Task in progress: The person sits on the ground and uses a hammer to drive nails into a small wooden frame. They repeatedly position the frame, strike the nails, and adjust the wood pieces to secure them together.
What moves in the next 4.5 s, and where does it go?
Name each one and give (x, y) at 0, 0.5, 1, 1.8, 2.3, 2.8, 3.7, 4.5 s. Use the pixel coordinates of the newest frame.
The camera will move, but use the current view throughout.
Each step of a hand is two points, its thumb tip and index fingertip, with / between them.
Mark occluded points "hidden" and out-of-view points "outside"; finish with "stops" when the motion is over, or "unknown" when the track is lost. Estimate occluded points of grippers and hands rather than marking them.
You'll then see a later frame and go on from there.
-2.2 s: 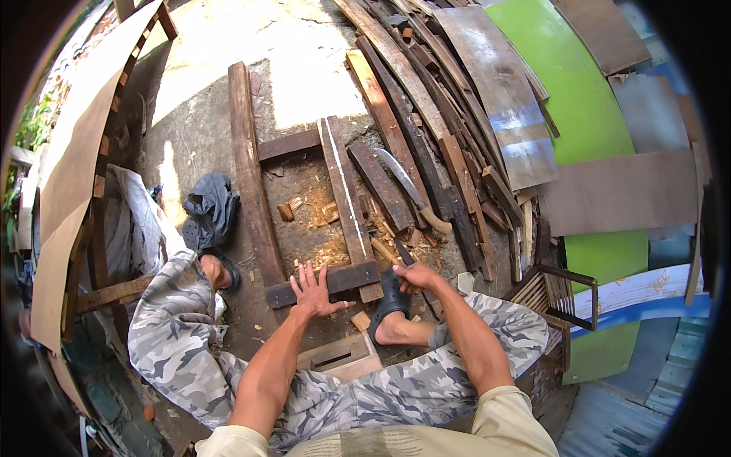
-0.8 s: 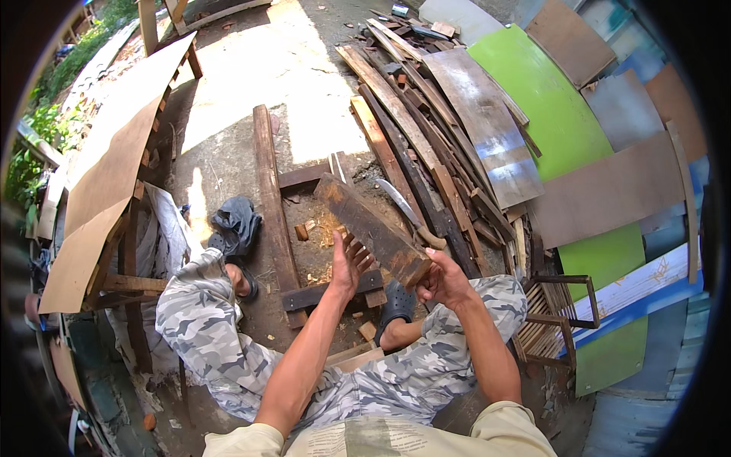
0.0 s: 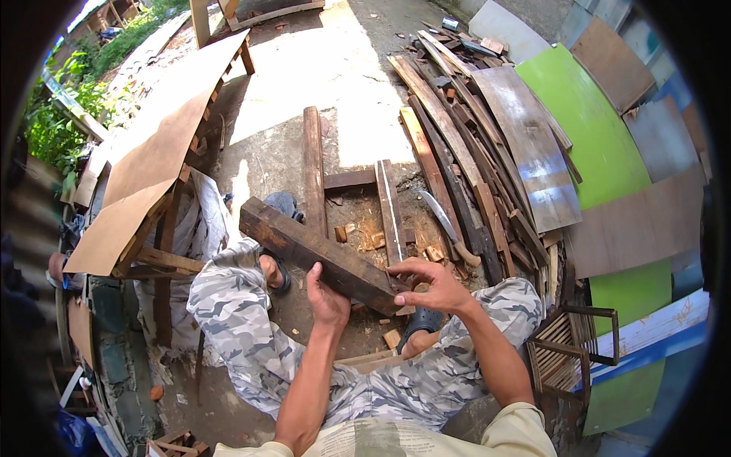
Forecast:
short dark wooden block: (322, 256) (312, 263) (312, 267) (327, 272) (336, 275) (344, 286) (335, 300) (345, 296)
claw hammer with wooden handle: (432, 267) (432, 267) (432, 267) (432, 267) (432, 267) (436, 276) (431, 284) (426, 282)
left hand: (313, 264)/(326, 246) (308, 272)/(322, 258) (304, 271)/(320, 255) (313, 255)/(339, 259) (319, 256)/(349, 262) (318, 261)/(351, 270) (331, 295)/(339, 292) (343, 296)/(348, 303)
right hand: (396, 303)/(391, 271) (374, 303)/(381, 271) (377, 307)/(378, 273) (398, 294)/(401, 269) (406, 289)/(410, 277) (446, 284)/(452, 275) (436, 290)/(440, 283) (428, 283)/(429, 277)

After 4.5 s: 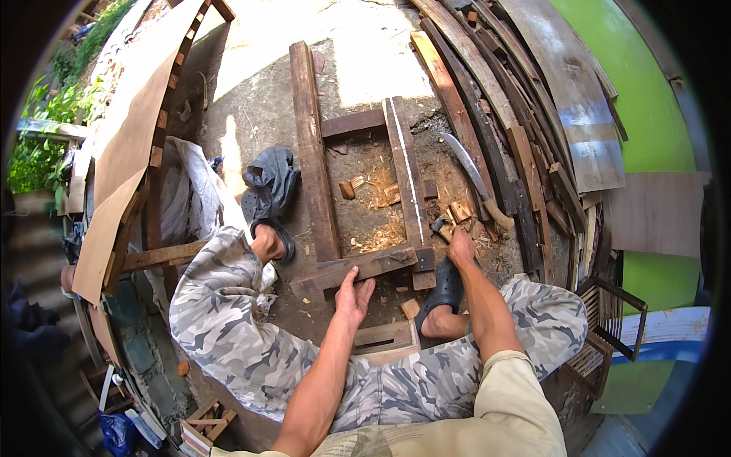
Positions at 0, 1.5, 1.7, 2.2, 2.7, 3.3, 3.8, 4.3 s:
claw hammer with wooden handle: (451, 240) (395, 325) (379, 294) (361, 290) (377, 258) (380, 262) (375, 282) (403, 258)
left hand: (354, 268)/(361, 272) (369, 276)/(357, 259) (369, 277)/(358, 258) (369, 279)/(359, 261) (367, 281)/(355, 264) (365, 287)/(355, 268) stops
right hand: (453, 241)/(454, 234) (436, 290)/(443, 263) (429, 265)/(437, 238) (421, 268)/(423, 243) (430, 253)/(437, 228) (428, 264)/(433, 240) (427, 276)/(431, 251) (437, 272)/(445, 243)

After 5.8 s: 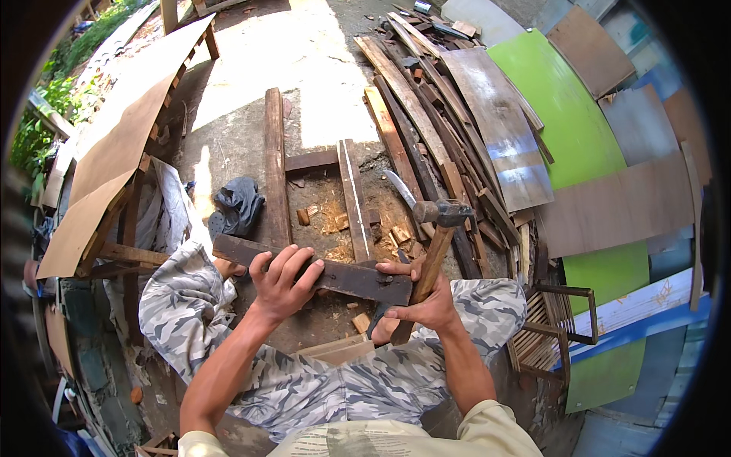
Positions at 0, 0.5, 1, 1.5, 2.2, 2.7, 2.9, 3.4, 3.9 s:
short dark wooden block: (313, 270) (317, 270) (320, 272) (327, 277) (328, 284) (320, 276) (317, 273) (321, 281) (322, 282)
claw hammer with wooden handle: (429, 265) (434, 265) (435, 263) (434, 261) (406, 266) (394, 283) (407, 269) (402, 285) (391, 299)
left hand: (314, 270)/(319, 264) (318, 272)/(321, 268) (318, 285)/(331, 263) (334, 302)/(338, 254) (337, 300)/(338, 269) (327, 289)/(325, 270) (328, 285)/(323, 267) (334, 291)/(329, 271) (327, 293)/(318, 275)
right hand: (387, 314)/(414, 276) (394, 314)/(420, 276) (408, 300)/(424, 262) (414, 261)/(423, 250) (392, 257)/(395, 261) (389, 279)/(392, 289) (403, 266)/(401, 276) (397, 285)/(399, 288) (384, 297)/(387, 294)

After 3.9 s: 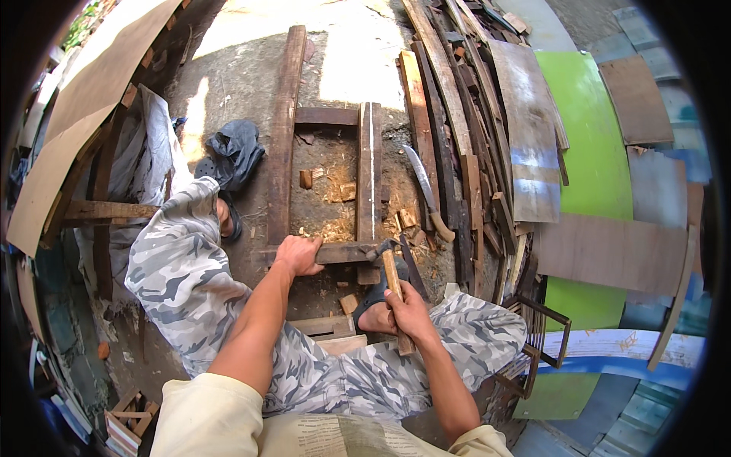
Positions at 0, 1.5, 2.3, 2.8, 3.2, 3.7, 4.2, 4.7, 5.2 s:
claw hammer with wooden handle: (394, 291) (397, 276) (384, 275) (414, 244) (407, 260) (414, 255) (392, 279) (421, 252) (398, 293)
right hand: (388, 289)/(389, 284) (394, 276)/(393, 270) (386, 283)/(388, 266) (405, 255)/(413, 235) (412, 261)/(420, 240) (404, 268)/(407, 248) (393, 284)/(397, 261) (405, 264)/(409, 242) (394, 296)/(400, 277)

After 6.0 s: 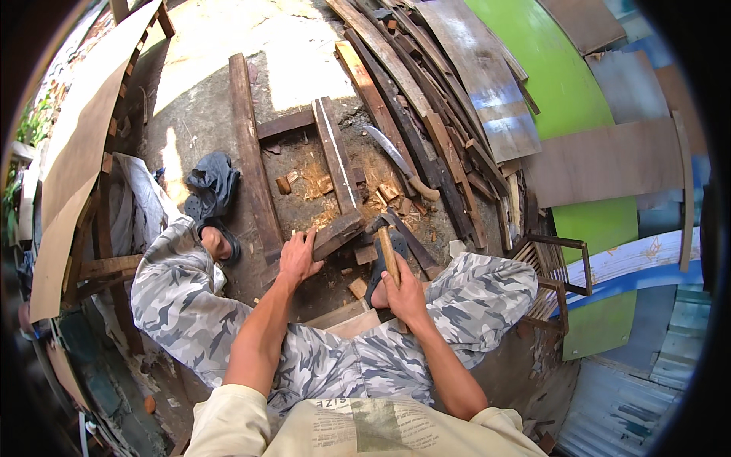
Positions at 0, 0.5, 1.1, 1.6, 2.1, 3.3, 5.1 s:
claw hammer with wooden handle: (391, 265) (369, 256) (381, 246) (378, 240) (389, 245) (389, 242) (375, 276)
right hand: (387, 271)/(397, 251) (368, 266)/(375, 242) (376, 261)/(383, 235) (373, 262)/(383, 231) (377, 265)/(389, 237) (376, 261)/(384, 256) (375, 276)/(387, 277)

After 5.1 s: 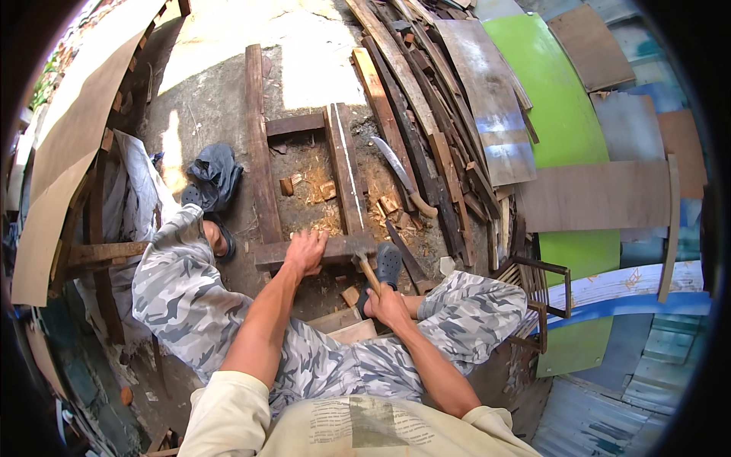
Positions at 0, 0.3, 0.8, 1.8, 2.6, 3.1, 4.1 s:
claw hammer with wooden handle: (372, 281) (410, 239) (389, 268) (388, 274) (388, 264) (396, 249) (381, 273)
left hand: (317, 262)/(323, 226) (318, 258)/(317, 220) (324, 264)/(323, 240) stops
right hand: (374, 281)/(383, 283) (397, 252)/(403, 255) (384, 275)/(391, 281) (381, 277)/(392, 280) (377, 272)/(383, 275) (380, 262)/(386, 261) (377, 279)/(388, 284)

